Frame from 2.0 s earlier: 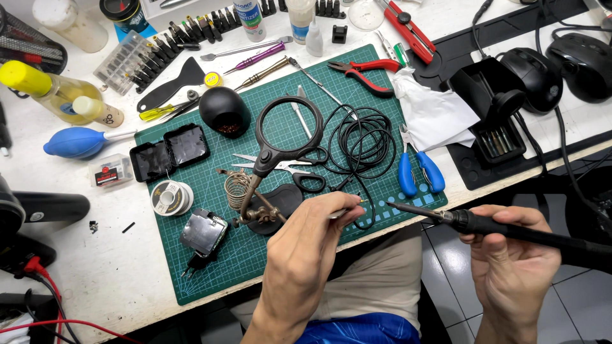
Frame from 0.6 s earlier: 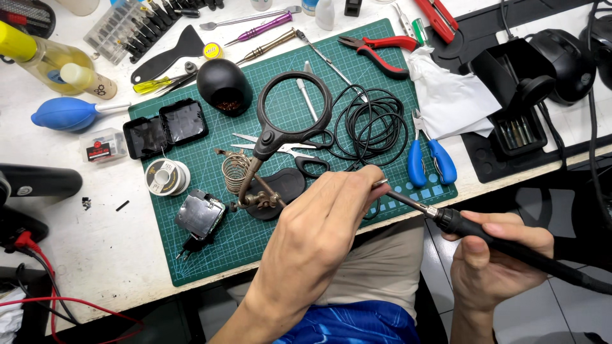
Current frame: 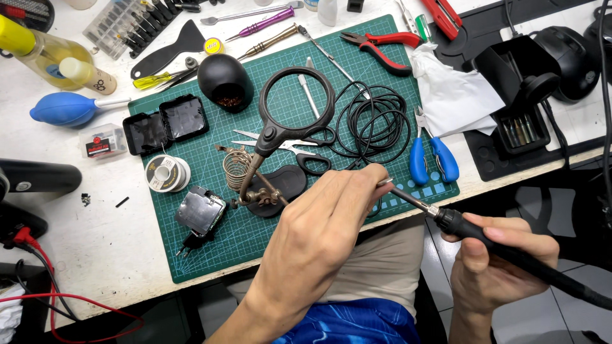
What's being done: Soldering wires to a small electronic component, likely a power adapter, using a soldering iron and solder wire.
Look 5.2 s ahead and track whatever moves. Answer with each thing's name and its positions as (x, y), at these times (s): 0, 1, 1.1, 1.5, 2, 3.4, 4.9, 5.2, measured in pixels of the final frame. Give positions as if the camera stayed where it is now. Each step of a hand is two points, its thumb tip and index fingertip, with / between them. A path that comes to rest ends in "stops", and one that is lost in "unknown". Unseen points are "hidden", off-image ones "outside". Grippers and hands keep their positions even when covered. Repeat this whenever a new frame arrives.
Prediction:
black soldering iron: (492, 244) (487, 237) (485, 236) (480, 238) (491, 256) (486, 257) (467, 229) (467, 229)
curved metal tweezers: (382, 182) (367, 187) (367, 186) (368, 186) (385, 184) (382, 186) (374, 186) (376, 186)
right hand: (470, 243)/(494, 234) (472, 228)/(491, 227) (471, 228)/(488, 225) (470, 229)/(484, 230) (470, 246)/(497, 242) (464, 249)/(493, 245) (466, 221)/(476, 226) (467, 223)/(477, 227)

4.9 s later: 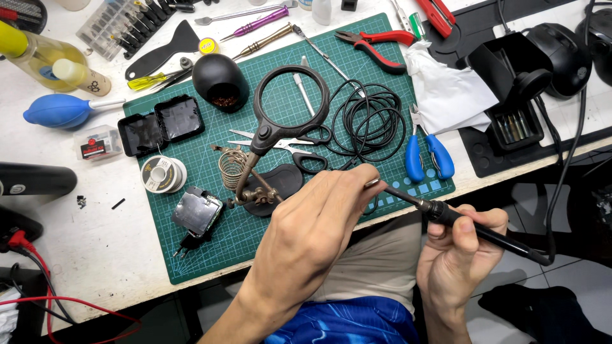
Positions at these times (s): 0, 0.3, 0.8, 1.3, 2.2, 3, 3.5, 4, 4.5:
black soldering iron: (464, 225) (463, 224) (594, 204) outside (592, 113) stops
curved metal tweezers: (371, 183) (373, 182) (354, 181) (193, 219) (205, 144) (215, 145) stops
blue-handled wire cutters: (424, 148) (424, 148) (424, 148) (424, 148) (425, 149) (455, 200) (408, 226) (399, 226) (400, 225)
left hand: (379, 193)/(376, 177) (379, 194)/(378, 179) (380, 193)/(372, 174) (242, 199)/(252, 183) (200, 134)/(187, 137) (365, 199)/(362, 191) (374, 193)/(370, 189) stops
right hand: (463, 217)/(472, 222) (464, 219)/(473, 223) (604, 210)/(606, 211) outside (399, 190)/(450, 145) (483, 208)/(430, 188) (394, 234)/(385, 206) (384, 233)/(383, 207) (385, 231)/(383, 215)

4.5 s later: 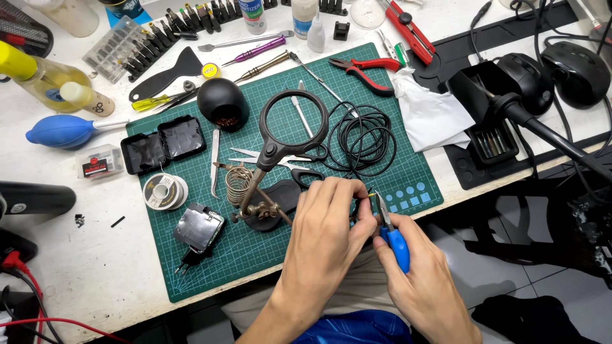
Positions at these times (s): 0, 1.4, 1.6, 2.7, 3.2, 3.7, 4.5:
blue-handled wire cutters: (392, 236) (388, 232) (387, 232) (420, 185) (395, 163) (395, 168) (399, 164)
power adapter circuit board with plug: (199, 229) (199, 229) (199, 229) (199, 229) (199, 229) (191, 236) (319, 251)
left hand: (365, 204)/(361, 199) (369, 208)/(368, 187) (367, 206)/(363, 184) (369, 208)/(358, 188) (285, 278)/(279, 268) (217, 245)/(179, 222) (335, 271)/(307, 218)
right hand: (378, 241)/(376, 226) (369, 226)/(369, 238) (369, 224)/(363, 237) (405, 190)/(417, 169) (384, 172)/(401, 142) (387, 195)/(382, 191) (360, 211)/(371, 203)

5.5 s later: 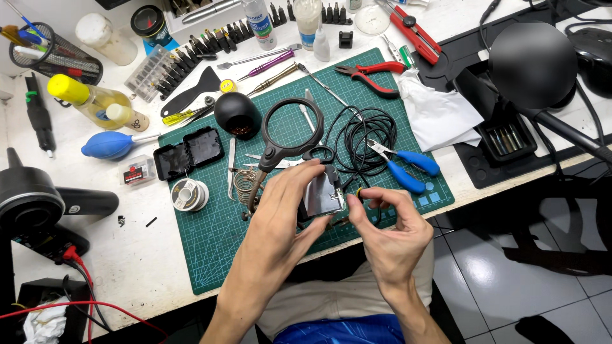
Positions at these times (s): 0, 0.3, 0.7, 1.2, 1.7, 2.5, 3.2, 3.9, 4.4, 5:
power adapter circuit board with plug: (322, 192) (327, 187) (325, 185) (323, 206) (327, 193) (331, 187) stops
left hand: (331, 217)/(324, 171) (333, 213)/(330, 163) (332, 211)/(331, 163) (330, 231)/(325, 182) (328, 217)/(336, 173) (327, 213)/(341, 166) stops
right hand: (351, 196)/(364, 192) (352, 197)/(364, 193) (350, 198)/(362, 189) (348, 201)/(354, 199) stops

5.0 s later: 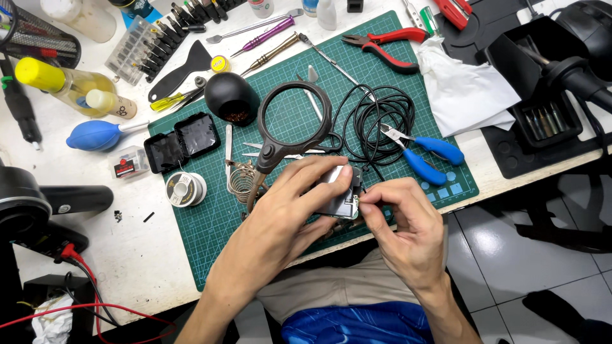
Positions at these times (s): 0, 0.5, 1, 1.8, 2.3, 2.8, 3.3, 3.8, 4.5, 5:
coiled black cable: (381, 124) (382, 123) (383, 123) (380, 125) (381, 126) (383, 128) (377, 132) (367, 136) (359, 134) (365, 133)
left hand: (336, 218)/(351, 173) (334, 209)/(349, 171) (337, 212)/(351, 173) (339, 212)/(350, 173) (339, 214)/(350, 171) (342, 218)/(353, 177) (336, 216)/(344, 170) (336, 219)/(345, 165) stops
right hand: (366, 202)/(366, 198) (364, 204)/(366, 196) (371, 202)/(371, 197) (371, 203)/(369, 197) (367, 207)/(367, 201) (373, 213)/(368, 199) (367, 210)/(377, 190) (363, 211)/(371, 192) (358, 203)/(367, 186) (358, 224)/(371, 189)

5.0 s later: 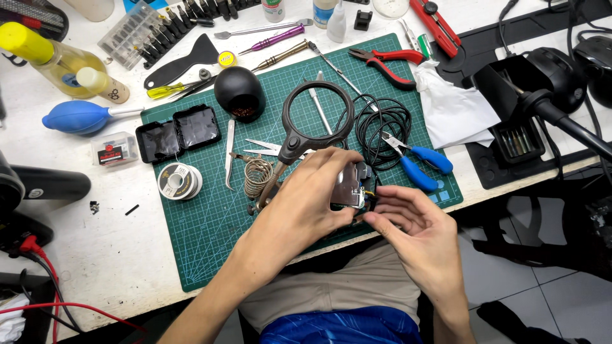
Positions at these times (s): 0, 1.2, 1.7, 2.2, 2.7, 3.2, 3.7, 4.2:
power adapter circuit board with plug: (348, 185) (348, 181) (350, 176) stops
left hand: (351, 209)/(361, 161) (344, 207)/(355, 155) (351, 205)/(357, 149) (350, 200)/(354, 153) (352, 201)/(354, 152) (353, 202)/(355, 144) (348, 197)/(351, 143) (350, 206)/(355, 146)
right hand: (366, 220)/(379, 188) (365, 205)/(368, 184) (368, 201)/(370, 180) (370, 197)/(374, 174) (371, 197)/(374, 176) (376, 196)/(379, 174) stops

